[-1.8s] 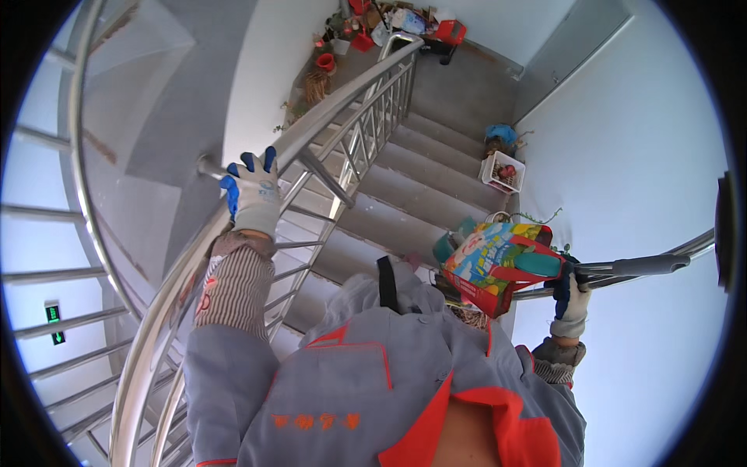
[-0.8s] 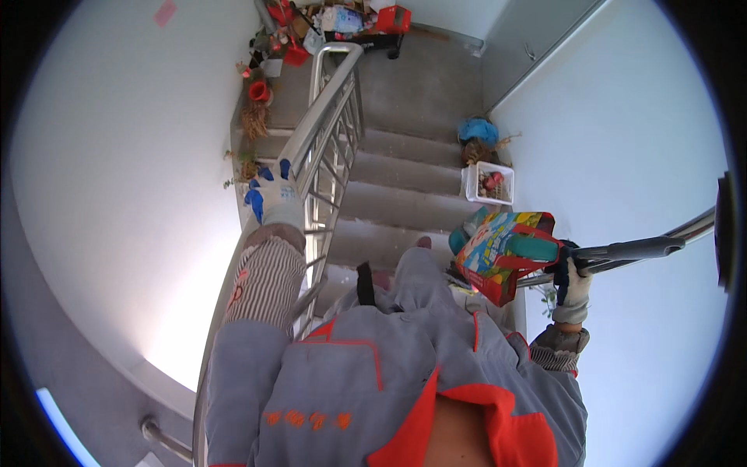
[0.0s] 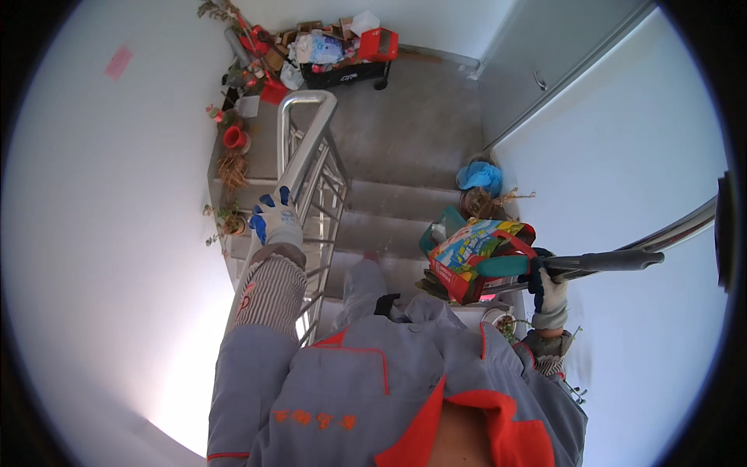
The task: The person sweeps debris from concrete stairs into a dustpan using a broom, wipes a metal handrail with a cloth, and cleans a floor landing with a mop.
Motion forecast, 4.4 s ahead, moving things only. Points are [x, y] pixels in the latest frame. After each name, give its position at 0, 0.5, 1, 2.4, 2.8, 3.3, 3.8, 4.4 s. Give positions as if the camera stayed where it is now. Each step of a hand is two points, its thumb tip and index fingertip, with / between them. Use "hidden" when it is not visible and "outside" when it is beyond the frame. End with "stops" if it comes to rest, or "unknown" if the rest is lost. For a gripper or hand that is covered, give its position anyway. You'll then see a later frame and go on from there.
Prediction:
grey broom with metal handle: [566, 264] [502, 146] [479, 95] [389, 34] [368, 44] [373, 50] [388, 42] [398, 45]
teal long-handled dustpan: [442, 233] [416, 149] [412, 103] [386, 50] [365, 37] [379, 43] [392, 37] [397, 37]
colorful bag with red handles: [479, 257] [441, 158] [433, 110] [384, 47] [359, 45] [380, 50] [394, 43] [401, 43]
mop with long steel pole: [572, 274] [509, 152] [485, 97] [386, 22] [353, 37] [411, 20] [432, 10] [429, 19]
left hand: [292, 220]/[281, 193] [319, 137]/[316, 124] [341, 101]/[338, 90] [376, 50]/[369, 49] [377, 46]/[370, 44] [379, 50]/[372, 52] [392, 43]/[384, 43] [404, 44]/[397, 46]
right hand: [540, 264]/[536, 254] [484, 153]/[484, 147] [465, 102]/[465, 97] [388, 44]/[386, 43] [372, 43]/[369, 43] [405, 25]/[406, 26] [427, 10]/[428, 11] [428, 15]/[431, 18]

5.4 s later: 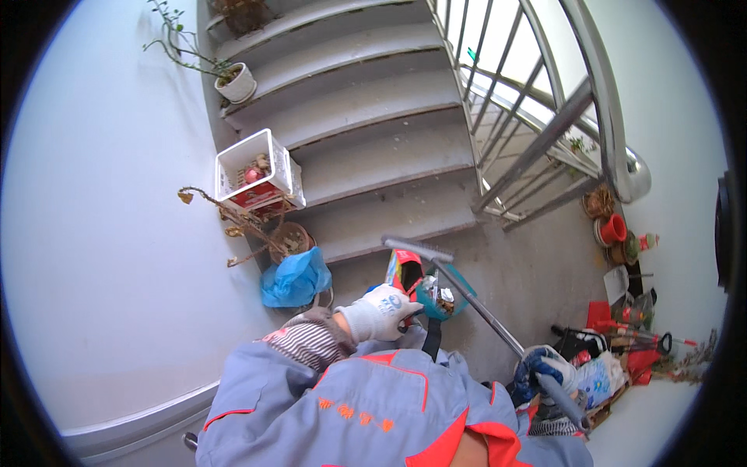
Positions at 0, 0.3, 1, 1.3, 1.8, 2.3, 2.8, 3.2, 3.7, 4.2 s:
grey broom with metal handle: [476, 305] [481, 206] [423, 58] outside outside outside outside outside outside outside
teal long-handled dustpan: [444, 292] [429, 219] [410, 52] outside outside outside outside outside stops
colorful bag with red handles: [403, 274] [371, 235] [341, 93] [247, 22] outside outside outside [161, 3] [163, 2] outside
left hand: [402, 328]/[420, 310] [373, 281]/[380, 253] [293, 121]/[303, 79] [215, 44]/[230, 22] outside outside outside [161, 2]/[164, 0] [163, 2]/[165, 1] outside
right hand: [536, 362]/[522, 372] [534, 296]/[527, 266] [498, 118]/[483, 108] [419, 25]/[411, 23] outside outside outside outside outside outside

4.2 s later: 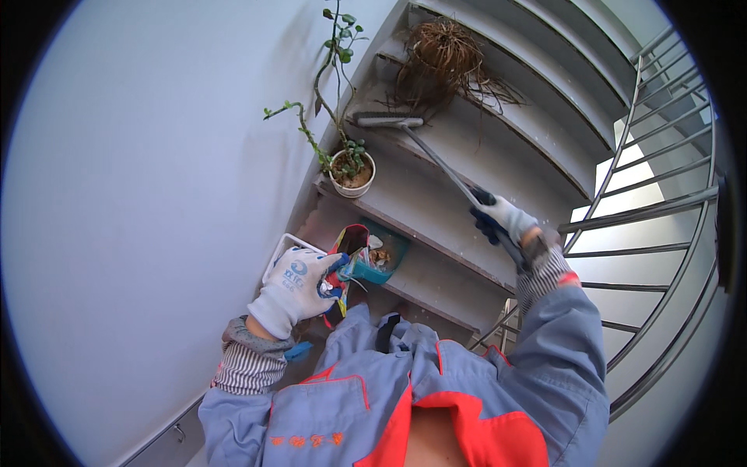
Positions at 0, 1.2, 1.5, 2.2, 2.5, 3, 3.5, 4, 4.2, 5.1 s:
grey broom with metal handle: [447, 169] [462, 248] [452, 257] [436, 278] [493, 215] [471, 196] [428, 148] [466, 186] [486, 222] [451, 281]
teal long-handled dustpan: [377, 252] [390, 254] [396, 246] [403, 245] [396, 241] [395, 239] [388, 233] [396, 234] [406, 230] [421, 255]
colorful bag with red handles: [344, 266] [356, 267] [351, 254] [366, 236] [357, 234] [361, 229] [358, 226] [358, 227] [361, 231] [392, 259]
left hand: [339, 291]/[342, 260] [346, 289]/[350, 253] [341, 268]/[347, 231] [353, 245]/[354, 211] [354, 244]/[355, 211] [355, 242]/[356, 211] [354, 243]/[354, 212] [351, 242]/[357, 207] [351, 243]/[353, 210] [380, 284]/[383, 250]
right hand: [472, 207]/[471, 210] [481, 292]/[478, 292] [466, 294]/[465, 282] [469, 340]/[465, 322] [503, 271]/[498, 263] [489, 252]/[484, 241] [440, 182]/[438, 180] [487, 225]/[483, 213] [522, 286]/[515, 267] [468, 330]/[464, 315]

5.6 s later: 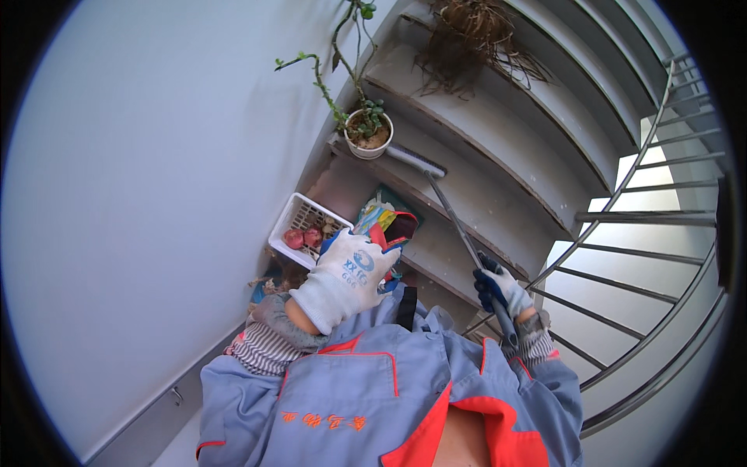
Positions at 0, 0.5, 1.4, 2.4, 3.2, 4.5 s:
grey broom with metal handle: [456, 224] [470, 246] [386, 209] [404, 226] [466, 266] [442, 267]
teal long-handled dustpan: [391, 210] [408, 244] [407, 260] [419, 258] [434, 291] [403, 291]
colorful bag with red handles: [386, 226] [385, 278] [393, 295] [395, 279] [407, 330] [379, 312]
left hand: [387, 284]/[390, 255] [385, 346]/[388, 314] [403, 352]/[400, 328] [403, 343]/[400, 313] [401, 393]/[399, 368] [367, 354]/[368, 337]
right hand: [478, 271]/[474, 264] [515, 303]/[509, 285] [416, 231]/[408, 217] [435, 251]/[425, 233] [499, 301]/[494, 288] [460, 299]/[459, 282]

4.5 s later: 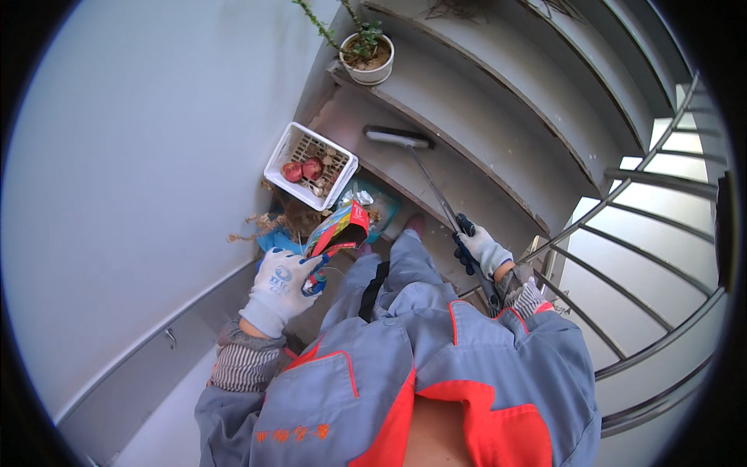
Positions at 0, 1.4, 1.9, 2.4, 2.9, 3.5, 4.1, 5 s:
grey broom with metal handle: [437, 193] [402, 294] [445, 304] [422, 328] [428, 333] [388, 314] [352, 351] [344, 339]
teal long-handled dustpan: [371, 208] [350, 281] [359, 277] [387, 280] [390, 325] [346, 364] [314, 351] [304, 337]
colorful bag with red handles: [337, 231] [323, 274] [323, 275] [347, 277] [348, 334] [312, 372] [286, 359] [284, 342]
left hand: [317, 284]/[321, 262] [312, 282]/[314, 256] [314, 279]/[317, 259] [325, 275]/[328, 256] [320, 346]/[322, 340] [294, 380]/[294, 375] [274, 368]/[272, 360] [277, 352]/[276, 341]
right hand: [455, 235]/[458, 216] [413, 336]/[414, 320] [430, 332]/[436, 323] [408, 374]/[417, 361] [416, 364]/[421, 355] [385, 334]/[390, 322] [357, 380]/[362, 369] [342, 349]/[343, 347]

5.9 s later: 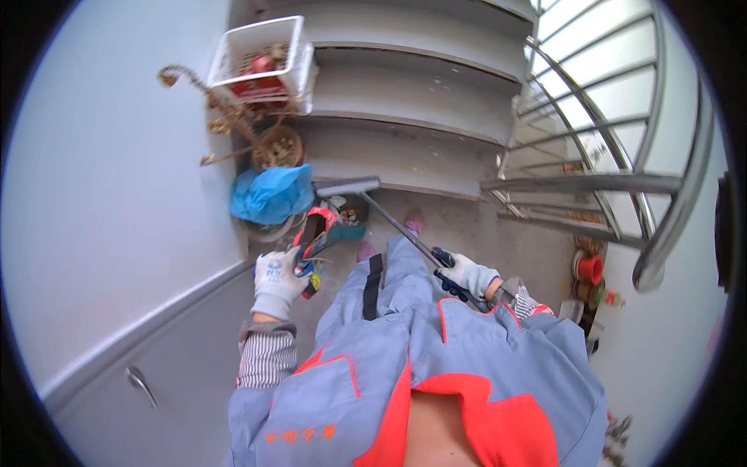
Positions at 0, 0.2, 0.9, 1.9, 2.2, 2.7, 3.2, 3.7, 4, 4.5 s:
grey broom with metal handle: [403, 229] [420, 215] [470, 311] [422, 311] [413, 339] [447, 381] [520, 382] [573, 352] [594, 328] [625, 287]
teal long-handled dustpan: [345, 218] [369, 216] [411, 249] [452, 311] [439, 322] [462, 343] [551, 357] [608, 320] [627, 298] [646, 255]
colorful bag with red handles: [313, 243] [326, 247] [357, 274] [428, 313] [410, 321] [410, 363] [525, 367] [594, 323] [619, 298] [639, 271]
left hand: [309, 273]/[298, 251] [314, 274]/[305, 246] [333, 299]/[330, 275] [402, 332]/[407, 316] [383, 340]/[391, 322] [395, 370]/[407, 354] [509, 382]/[523, 368] [589, 332]/[594, 317] [614, 310]/[618, 297] [639, 278]/[642, 267]
right hand: [435, 268]/[430, 260] [428, 259]/[426, 251] [467, 339]/[464, 337] [418, 339]/[415, 336] [406, 371]/[404, 367] [429, 410]/[426, 409] [499, 406]/[497, 407] [558, 381]/[557, 385] [583, 358]/[583, 362] [621, 308]/[621, 312]

